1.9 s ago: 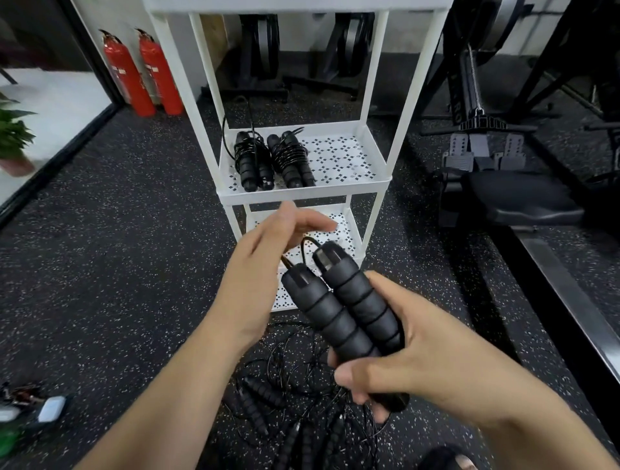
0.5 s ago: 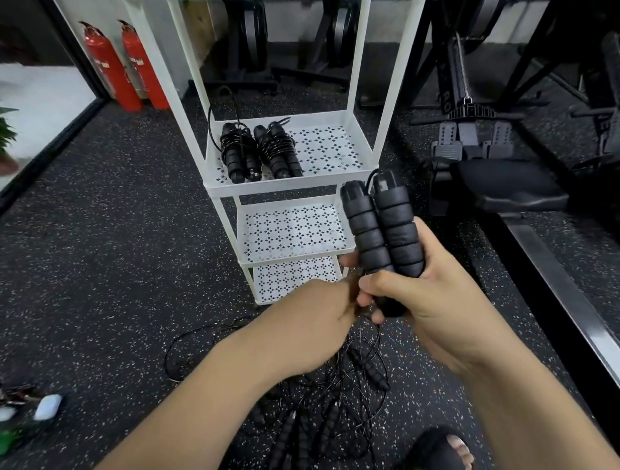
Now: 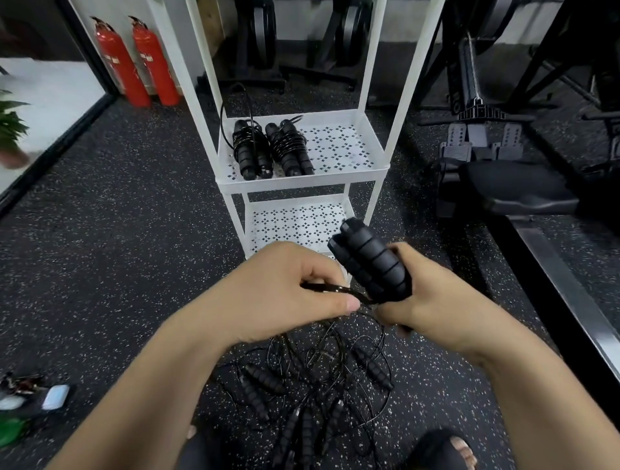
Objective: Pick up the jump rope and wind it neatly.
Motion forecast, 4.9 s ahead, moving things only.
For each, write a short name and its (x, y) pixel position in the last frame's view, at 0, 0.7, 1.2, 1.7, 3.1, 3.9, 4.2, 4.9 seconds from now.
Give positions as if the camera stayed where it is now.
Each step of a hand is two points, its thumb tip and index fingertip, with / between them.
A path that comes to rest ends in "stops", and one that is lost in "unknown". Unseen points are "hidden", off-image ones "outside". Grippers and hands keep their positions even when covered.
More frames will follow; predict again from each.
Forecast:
black jump rope with foam handles: (373, 266) (371, 257) (400, 242) (348, 324) (368, 328) (411, 214) (397, 224) (398, 242)
left hand: (360, 301)/(344, 309) (341, 257)/(338, 286) (370, 274)/(354, 295) (338, 268)/(329, 270) (350, 313)/(334, 281) (371, 298)/(372, 312) (373, 314)/(375, 273) (353, 296)/(347, 306)
right hand: (382, 316)/(378, 274) (369, 336)/(362, 291) (389, 286)/(413, 248) (378, 383)/(364, 329) (395, 380)/(376, 343) (398, 271)/(389, 238) (388, 281)/(396, 250) (398, 288)/(414, 234)

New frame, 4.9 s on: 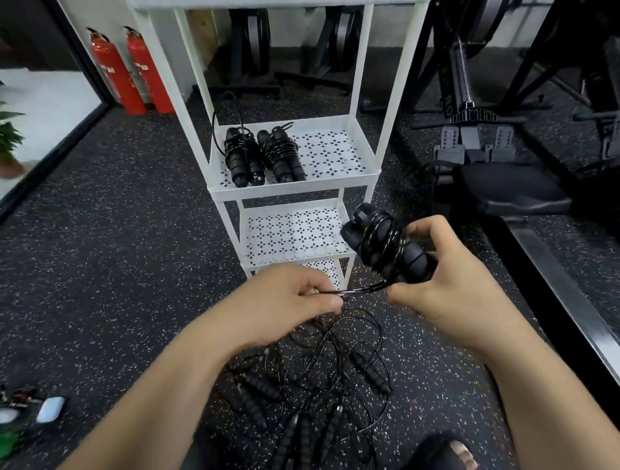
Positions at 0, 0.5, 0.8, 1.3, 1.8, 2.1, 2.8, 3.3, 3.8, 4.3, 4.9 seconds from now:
black jump rope with foam handles: (387, 247) (351, 323) (343, 337) (378, 234) (394, 223) (399, 217) (369, 241) (406, 221) (414, 216) (369, 236) (364, 278)
left hand: (344, 302)/(338, 312) (328, 289)/(320, 283) (324, 283)/(321, 279) (368, 297)/(368, 320) (323, 280)/(336, 276) (282, 290)/(295, 291) (355, 283)/(365, 291) (334, 311)/(337, 325) (299, 290)/(311, 279) (365, 293)/(376, 295) (343, 287)/(336, 294)
right hand: (388, 293)/(404, 239) (390, 367)/(358, 308) (386, 393)/(356, 326) (373, 285)/(386, 239) (382, 274)/(404, 229) (386, 273)/(410, 225) (367, 296)/(382, 245) (390, 272)/(421, 223) (397, 269)/(428, 221) (365, 288)/(383, 241) (377, 319)/(371, 275)

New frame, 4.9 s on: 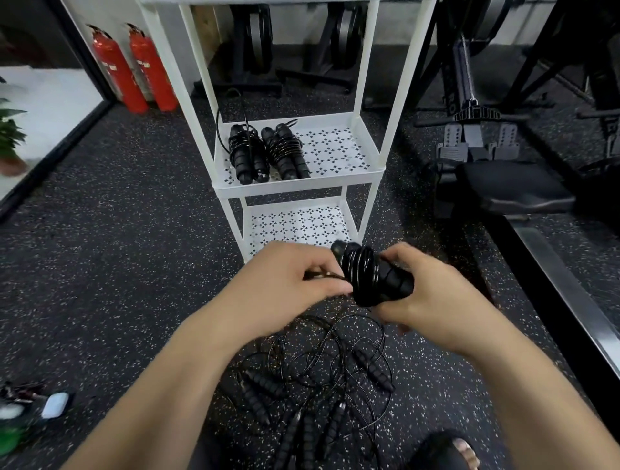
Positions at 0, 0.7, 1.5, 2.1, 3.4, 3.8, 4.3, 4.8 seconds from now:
black jump rope with foam handles: (370, 274) (322, 337) (387, 231) (330, 314) (342, 212) (318, 129) (324, 143) (322, 144)
left hand: (350, 284)/(343, 290) (341, 260)/(338, 260) (364, 295)/(357, 316) (348, 307)/(339, 297) (320, 241)/(338, 230) (322, 129)/(315, 143) (319, 135)/(308, 143) (292, 152)/(292, 136)
right hand: (382, 315)/(376, 272) (356, 382)/(341, 337) (382, 264)/(405, 240) (339, 342)/(346, 305) (336, 244)/(380, 189) (310, 149)/(338, 128) (314, 151)/(341, 144) (311, 156)/(343, 154)

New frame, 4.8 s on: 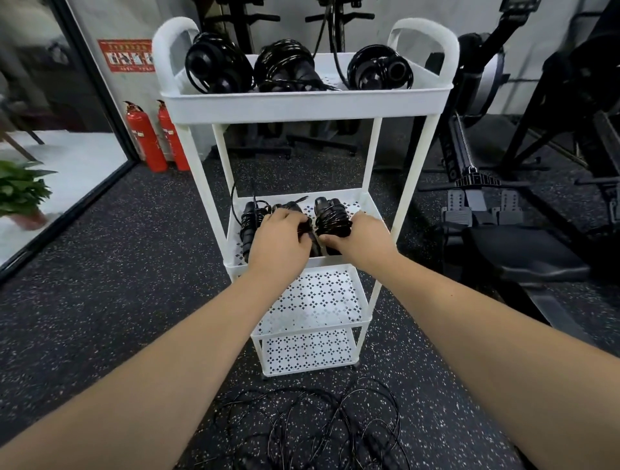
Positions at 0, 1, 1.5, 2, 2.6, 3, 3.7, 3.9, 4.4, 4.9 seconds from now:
black jump rope with foam handles: (380, 454) (380, 454) (383, 454) (385, 441) (439, 402) (418, 387) (416, 391) (476, 357) (455, 377) (423, 363)
left hand: (304, 232)/(304, 215) (339, 418)/(340, 412) (348, 442)/(353, 435) (376, 458)/(386, 435) (348, 399)/(342, 408) (354, 378)/(353, 399) (386, 395)/(384, 404) (373, 381)/(366, 401) (358, 326)/(365, 346) (368, 356)/(364, 387)
right hand: (322, 234)/(352, 231) (385, 411)/(385, 410) outside/(398, 455) (392, 438)/(405, 455) (451, 407)/(442, 413) (421, 417)/(401, 383) (371, 366)/(377, 367) (424, 329)/(433, 328) (447, 329)/(401, 315) (378, 344)/(387, 353)

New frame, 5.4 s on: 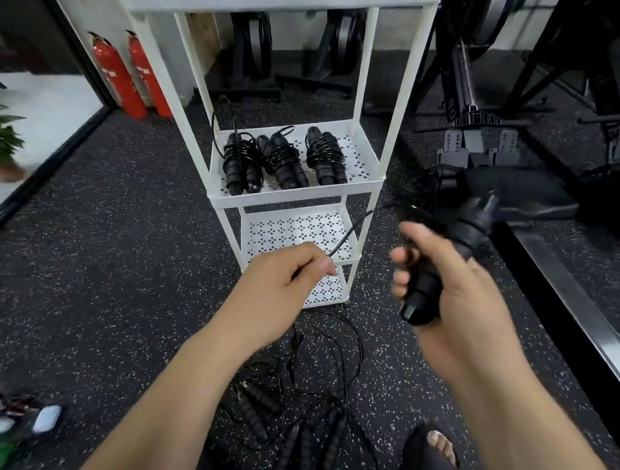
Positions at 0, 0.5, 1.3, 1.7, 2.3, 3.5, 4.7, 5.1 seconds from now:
black jump rope with foam handles: (448, 260) (420, 273) (429, 263) (427, 258) (400, 269) (485, 242) (406, 265) (482, 244)
left hand: (327, 261)/(337, 275) (352, 269)/(354, 287) (347, 265)/(356, 275) (357, 293)/(349, 308) (352, 279)/(355, 294) (333, 286)/(341, 294) (346, 272)/(356, 282) (341, 265)/(344, 285)
right hand: (411, 234)/(402, 233) (388, 252)/(384, 244) (389, 247)/(382, 239) (383, 252)/(392, 250) (361, 265)/(365, 263) (440, 221)/(449, 225) (365, 258)/(372, 262) (433, 227)/(448, 233)

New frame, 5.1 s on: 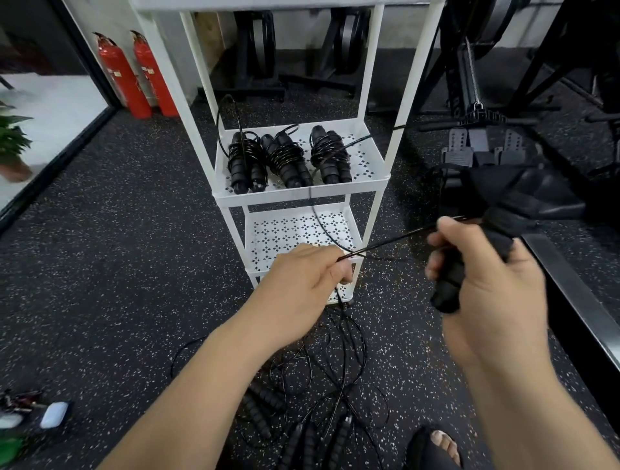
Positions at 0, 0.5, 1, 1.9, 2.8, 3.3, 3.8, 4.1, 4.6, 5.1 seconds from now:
black jump rope with foam handles: (489, 242) (440, 247) (457, 245) (475, 245) (425, 262) (469, 252) (484, 242) (482, 246) (471, 252) (448, 253)
left hand: (347, 264)/(350, 283) (364, 269)/(349, 294) (327, 276)/(341, 281) (386, 294)/(375, 299) (374, 274)/(369, 294) (369, 271)/(367, 288) (340, 278)/(359, 282) (350, 307)/(356, 270) (364, 280)/(373, 290) (353, 268)/(371, 258)
right hand: (439, 226)/(454, 231) (397, 240)/(403, 243) (411, 236)/(415, 240) (430, 224)/(437, 230) (386, 251)/(399, 260) (432, 223)/(438, 232) (439, 222)/(449, 225) (435, 224)/(443, 227) (430, 226)/(436, 227) (402, 238)/(412, 244)

